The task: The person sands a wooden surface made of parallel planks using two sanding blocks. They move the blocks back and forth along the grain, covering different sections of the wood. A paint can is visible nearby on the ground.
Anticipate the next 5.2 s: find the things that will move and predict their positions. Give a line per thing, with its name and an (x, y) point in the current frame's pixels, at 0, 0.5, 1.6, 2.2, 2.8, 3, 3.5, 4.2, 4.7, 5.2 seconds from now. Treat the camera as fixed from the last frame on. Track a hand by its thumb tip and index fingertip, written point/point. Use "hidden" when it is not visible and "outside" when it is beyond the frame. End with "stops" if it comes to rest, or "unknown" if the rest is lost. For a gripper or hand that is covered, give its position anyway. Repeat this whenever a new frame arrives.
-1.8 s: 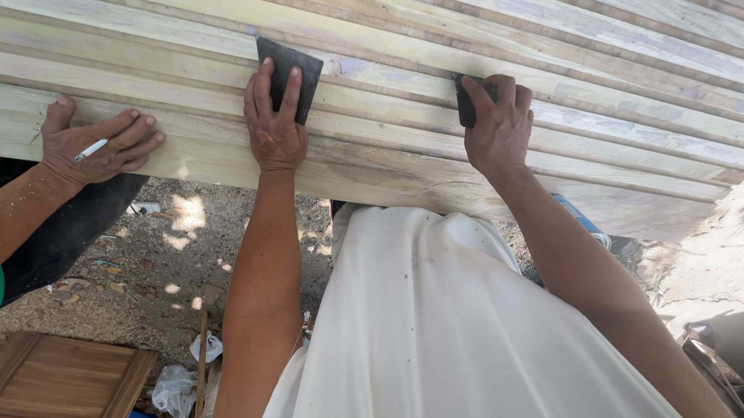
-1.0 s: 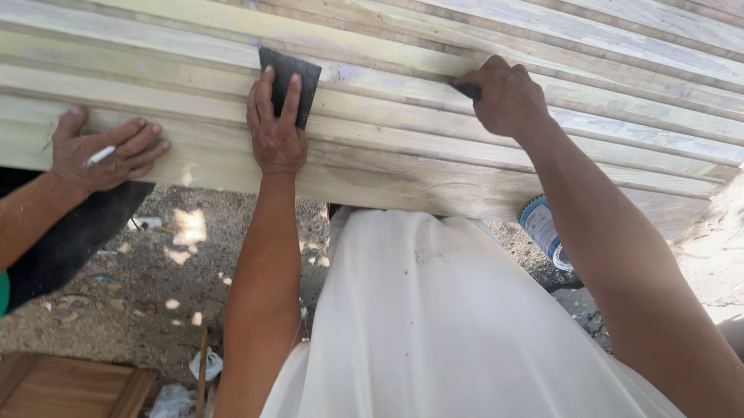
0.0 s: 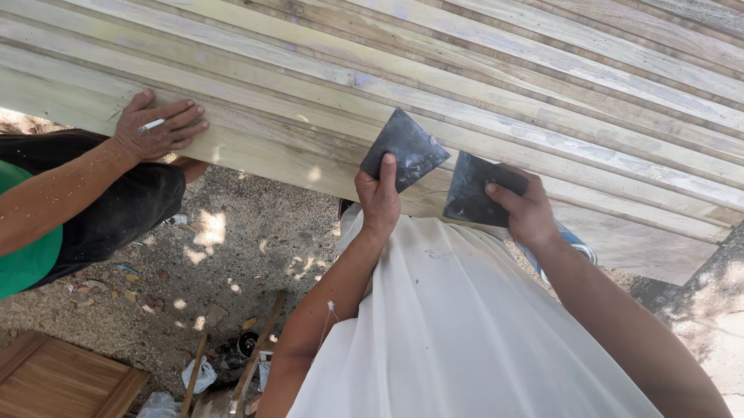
dark metal putty scraper: (403, 150) (364, 146) (326, 124) (327, 127) (328, 135) (367, 153) (441, 166) (390, 148) (340, 186) (338, 181)
dark metal putty scraper: (482, 190) (477, 148) (455, 110) (460, 103) (519, 121) (502, 159) (517, 214) (524, 142) (494, 64) (481, 60)
left hand: (388, 155)/(399, 151) (357, 157)/(359, 147) (309, 134)/(329, 134) (307, 139)/(323, 137) (308, 140)/(325, 141) (352, 159)/(359, 154) (426, 170)/(435, 158) (385, 150)/(383, 161) (333, 181)/(336, 184) (332, 184)/(329, 196)
right hand: (485, 186)/(479, 175) (482, 160)/(474, 133) (464, 120)/(450, 101) (473, 105)/(451, 100) (523, 119)/(507, 108) (508, 155)/(510, 143) (521, 213)/(512, 200) (526, 153)/(530, 128) (501, 72)/(489, 54) (489, 76)/(478, 59)

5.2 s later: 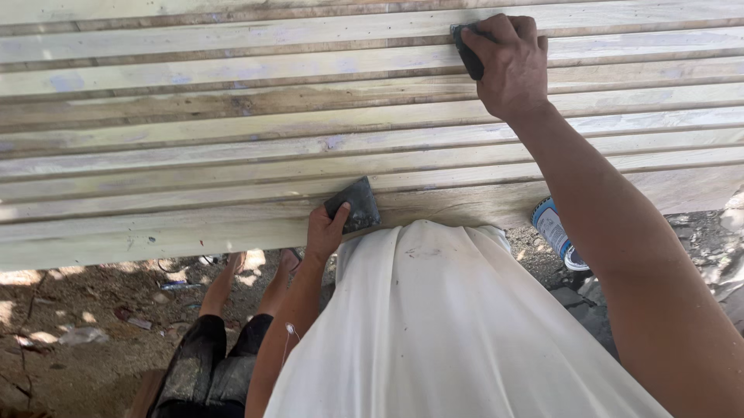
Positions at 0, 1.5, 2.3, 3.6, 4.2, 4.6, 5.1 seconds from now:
dark metal putty scraper: (353, 206) (349, 218) (361, 183) (277, 290) (272, 350) (306, 351) (300, 341)
dark metal putty scraper: (470, 51) (484, 64) (450, 120) (397, 262) (342, 331) (386, 310) (467, 286)
left hand: (349, 212)/(350, 222) (342, 217)/(346, 219) (349, 182)/(358, 175) (272, 310)/(277, 293) (268, 370)/(283, 349) (296, 360)/(303, 344) (288, 344)/(301, 336)
right hand: (483, 67)/(465, 51) (485, 65)/(471, 47) (460, 110)/(464, 96) (386, 255)/(390, 234) (337, 326)/(347, 310) (388, 311)/(395, 295) (476, 287)/(488, 279)

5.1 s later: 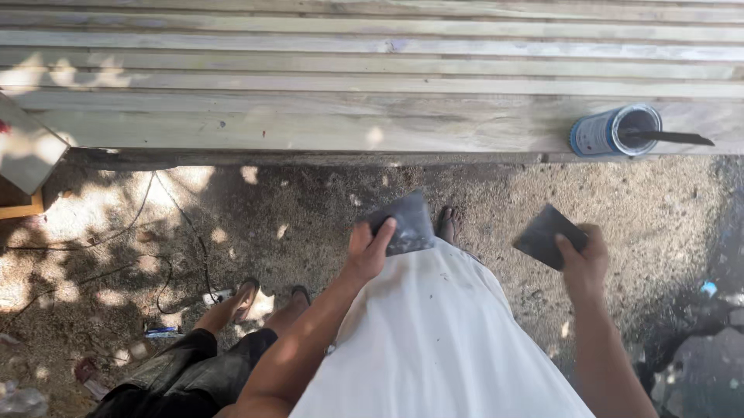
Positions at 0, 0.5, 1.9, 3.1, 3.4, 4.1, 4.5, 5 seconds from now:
dark metal putty scraper: (401, 224) (467, 205) (515, 258) (486, 244) (483, 244) (472, 237) (468, 229) (445, 221)
dark metal putty scraper: (550, 237) (511, 234) (537, 240) (509, 244) (505, 218) (498, 228) (496, 223) (477, 228)
left hand: (393, 218)/(400, 225) (458, 221)/(458, 212) (530, 297)/(519, 214) (507, 267)/(480, 206) (505, 265)/(475, 204) (490, 257)/(458, 191) (489, 251)/(468, 190) (451, 257)/(437, 181)
right hand: (561, 235)/(572, 227) (518, 240)/(538, 226) (510, 259)/(529, 227) (501, 239)/(494, 206) (495, 230)/(493, 203) (486, 231)/(483, 197) (484, 217)/(482, 186) (472, 226)/(467, 187)

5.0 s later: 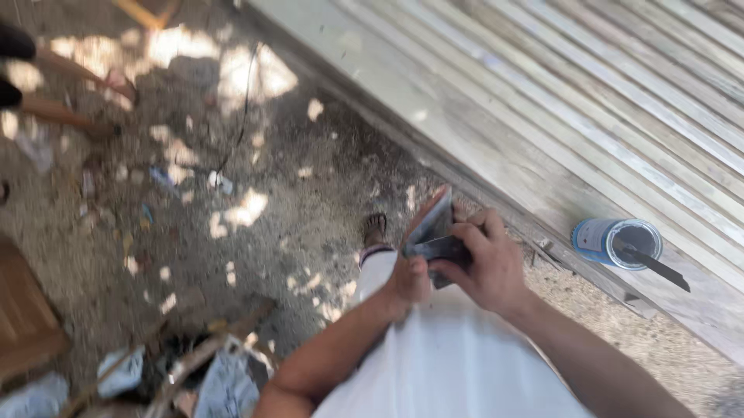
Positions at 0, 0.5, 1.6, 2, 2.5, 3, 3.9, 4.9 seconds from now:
dark metal putty scraper: (429, 228) (424, 230) (350, 252) (342, 247) (345, 242) (377, 207) (324, 253) (336, 250)
dark metal putty scraper: (444, 253) (450, 239) (411, 238) (344, 271) (408, 262) (370, 247) (370, 249) (390, 243)
left hand: (414, 260)/(446, 191) (428, 243)/(444, 224) (302, 268)/(391, 213) (310, 286)/(387, 220) (336, 230)/(364, 219) (340, 284)/(375, 237) (319, 281)/(373, 234) (326, 252)/(379, 196)
right hand: (441, 249)/(464, 216) (439, 237)/(458, 207) (398, 244)/(434, 217) (349, 262)/(369, 231) (425, 253)/(434, 239) (394, 251)/(402, 233) (364, 240)/(380, 211) (382, 236)/(402, 208)

